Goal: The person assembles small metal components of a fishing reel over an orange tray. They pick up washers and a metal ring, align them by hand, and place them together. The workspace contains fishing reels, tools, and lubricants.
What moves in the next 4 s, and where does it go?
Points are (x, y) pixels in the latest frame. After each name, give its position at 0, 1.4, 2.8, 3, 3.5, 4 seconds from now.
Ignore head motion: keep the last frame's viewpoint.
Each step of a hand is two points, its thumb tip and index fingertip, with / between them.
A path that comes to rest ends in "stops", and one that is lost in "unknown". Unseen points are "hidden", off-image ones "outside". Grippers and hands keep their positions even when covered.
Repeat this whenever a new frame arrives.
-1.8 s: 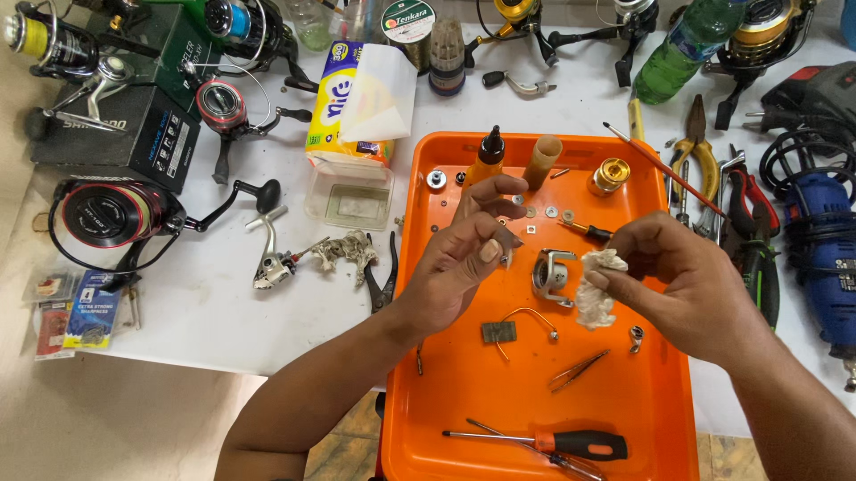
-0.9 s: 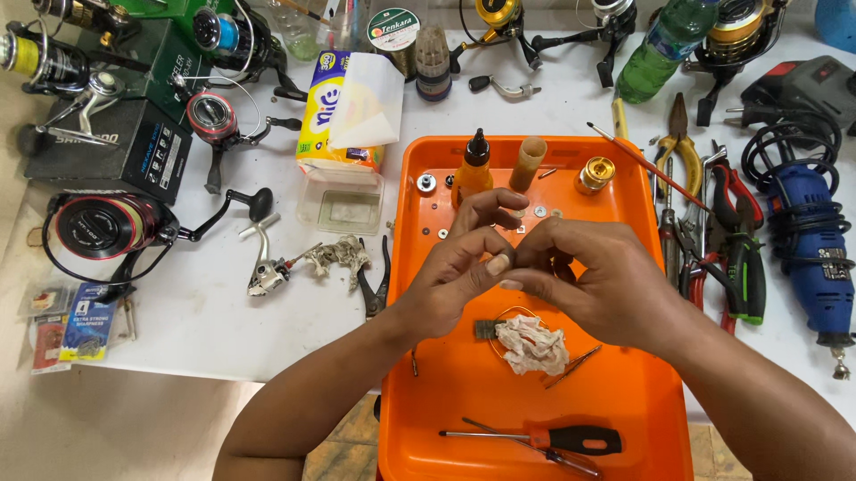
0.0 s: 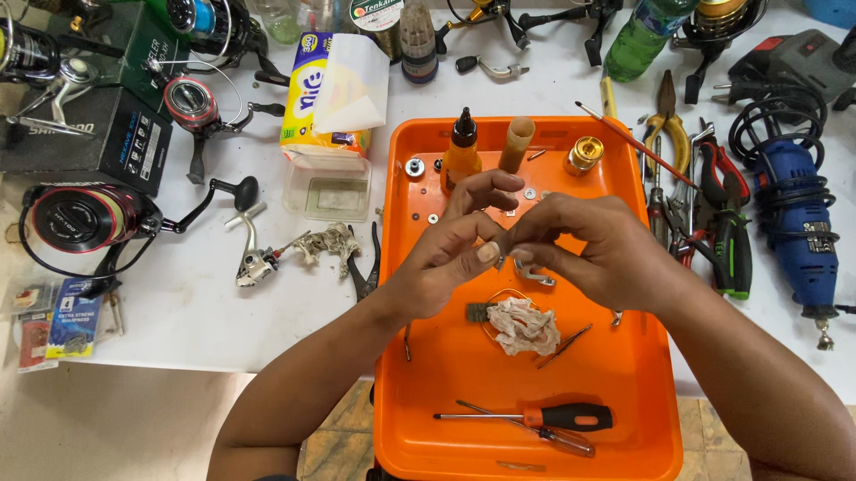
small metal reel pinion: (502, 259) (543, 205) (545, 201) (545, 200) (545, 200) hidden
left hand: (495, 248)/(501, 263) (499, 218)/(504, 216) stops
right hand: (515, 251)/(510, 236) (562, 203)/(561, 197) (551, 204)/(552, 197) (548, 202)/(552, 195) (558, 198)/(556, 191) (546, 203)/(547, 197)

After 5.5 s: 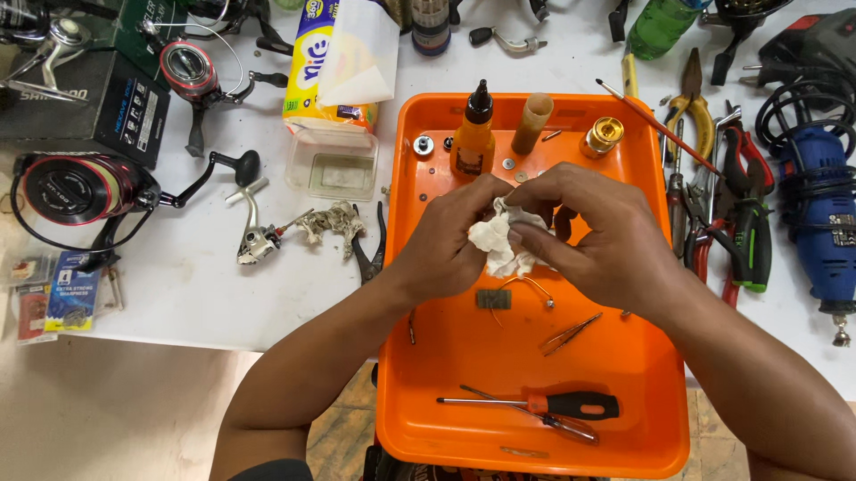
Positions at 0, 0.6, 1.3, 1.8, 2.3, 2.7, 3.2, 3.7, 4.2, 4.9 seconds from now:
crumpled white tissue: (503, 240) (485, 207) (494, 216) (474, 332) stops
small metal reel pinion: hidden hidden hidden hidden (460, 242) (503, 227) (524, 232) (537, 245) (543, 247) (545, 250)
left hand: (486, 231)/(524, 210) (479, 195)/(476, 189) (463, 193)/(448, 112) (440, 149)/(439, 128) (457, 211)/(460, 184) (503, 233)/(509, 221) (520, 236)/(527, 228) (529, 244)/(541, 241) (534, 249)/(545, 225) (538, 255)/(548, 241)
right hand: (512, 231)/(515, 204) (498, 199)/(488, 181) (483, 222)/(485, 203) (418, 262)/(418, 252) (465, 239)/(461, 247) (512, 232)/(514, 241) (539, 242)/(520, 241) (536, 254)/(531, 244) (541, 254)/(546, 241) (538, 245)/(546, 233)

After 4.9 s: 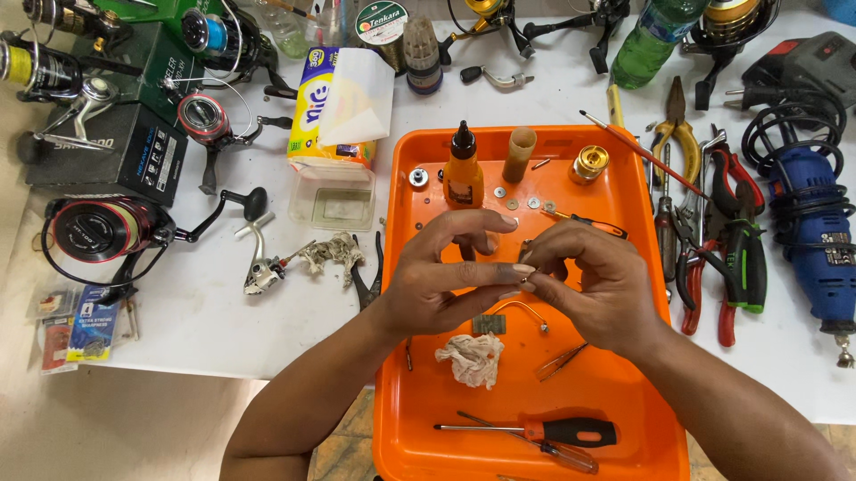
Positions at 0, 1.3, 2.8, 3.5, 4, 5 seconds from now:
crumpled white tissue: (472, 359) (472, 359) (472, 359) (472, 359) (472, 359) (457, 373)
small metal reel pinion: (524, 281) (516, 272) hidden hidden hidden (480, 269)
left hand: (517, 286)/(524, 273) (511, 266)/(521, 261) (342, 182)/(339, 179) (332, 191)/(321, 190) (328, 188)/(318, 189) (477, 259)/(480, 267)
right hand: (519, 276)/(527, 264) (522, 265)/(521, 265) (504, 272)/(507, 261) (504, 282)/(510, 267) (506, 281)/(509, 266) (441, 369)/(465, 359)

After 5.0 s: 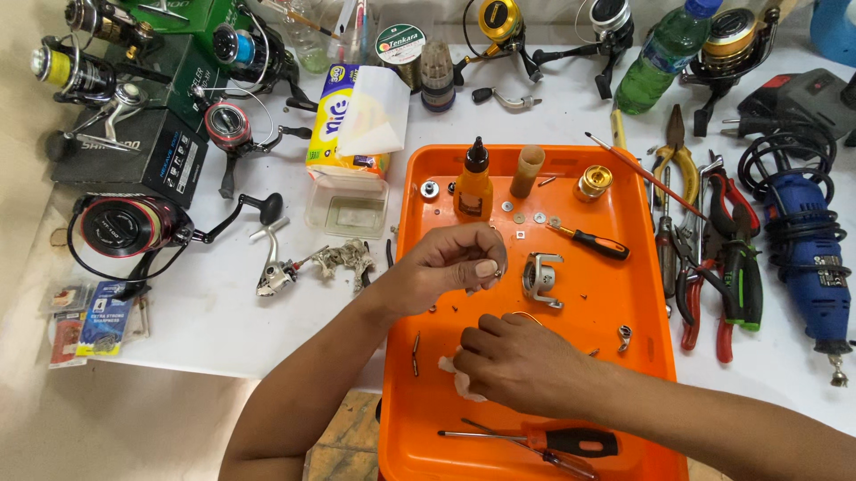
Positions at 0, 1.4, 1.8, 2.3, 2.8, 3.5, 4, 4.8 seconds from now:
crumpled white tissue: (464, 379) (479, 408) stops
small dark sandpaper piece: hidden hidden (513, 282) (535, 282) (531, 282) (533, 280) stops
small metal reel pinion: (495, 275) (483, 259) (491, 266) hidden hidden hidden hidden (530, 267)
left hand: (493, 266)/(495, 274) (473, 252)/(482, 261) (481, 261)/(484, 273) (527, 275)/(522, 291) (523, 274)/(531, 286) (531, 277)/(535, 288) (531, 272)/(533, 284) (524, 263)/(531, 273)
right hand: (450, 374)/(474, 365) (490, 338)/(493, 326) (522, 284)/(531, 274) (535, 293)/(552, 281) (532, 295)/(543, 283) (530, 292)/(541, 285) (525, 283)/(537, 278) (543, 273)/(550, 273)

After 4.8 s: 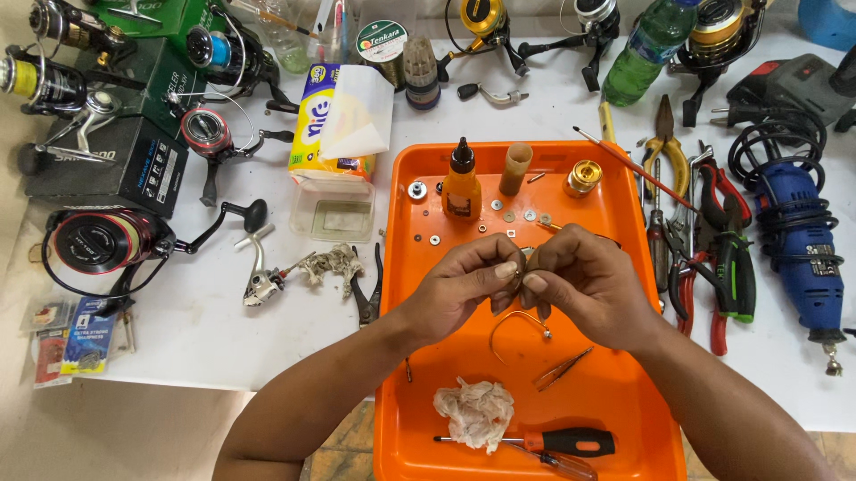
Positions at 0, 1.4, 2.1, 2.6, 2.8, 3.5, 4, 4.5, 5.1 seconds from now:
small dark sandpaper piece: (524, 281) (530, 289) (525, 289) (529, 294) (526, 299) (531, 289) (528, 290) (525, 291) (527, 309)
left hand: (512, 267)/(519, 277) (515, 277)/(520, 289) (521, 282)/(525, 297) (525, 288)/(525, 305) (519, 282)/(516, 297) (521, 289)/(520, 301) (504, 269)/(511, 281) (518, 280)/(511, 295) (526, 289)/(532, 300)
right hand: (531, 276)/(539, 276) (530, 276)/(533, 268) (523, 299)/(528, 287) (519, 307)/(533, 303) (520, 311)/(533, 307) (525, 298)/(537, 295) (549, 264)/(525, 266) (523, 298)/(534, 295) (524, 297)/(528, 297)

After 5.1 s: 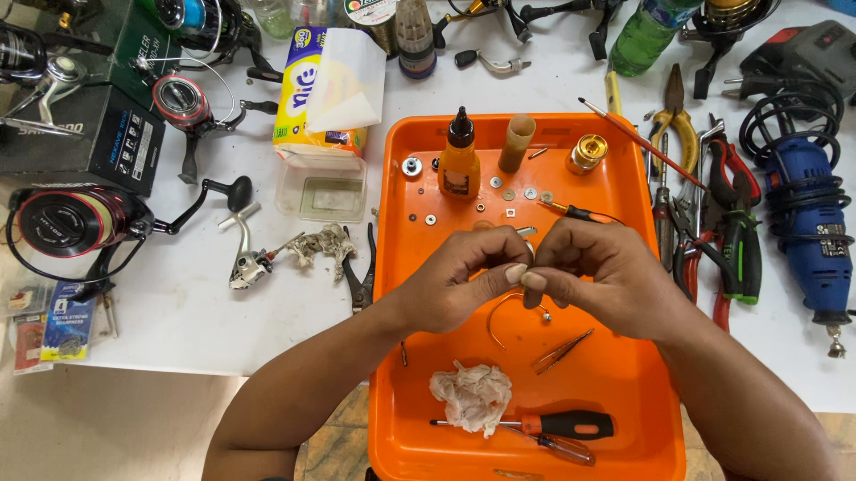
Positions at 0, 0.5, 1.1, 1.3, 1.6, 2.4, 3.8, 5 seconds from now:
small dark sandpaper piece: (531, 293) (533, 281) (529, 275) (529, 276) (548, 264) (533, 282) (530, 271) (532, 271)
right hand: (527, 280)/(532, 280) (521, 288)/(530, 290) (524, 281)/(534, 285) (523, 280)/(533, 284) (549, 253)/(555, 261) (533, 294)/(548, 292) (533, 272)/(553, 274) (533, 276)/(549, 275)

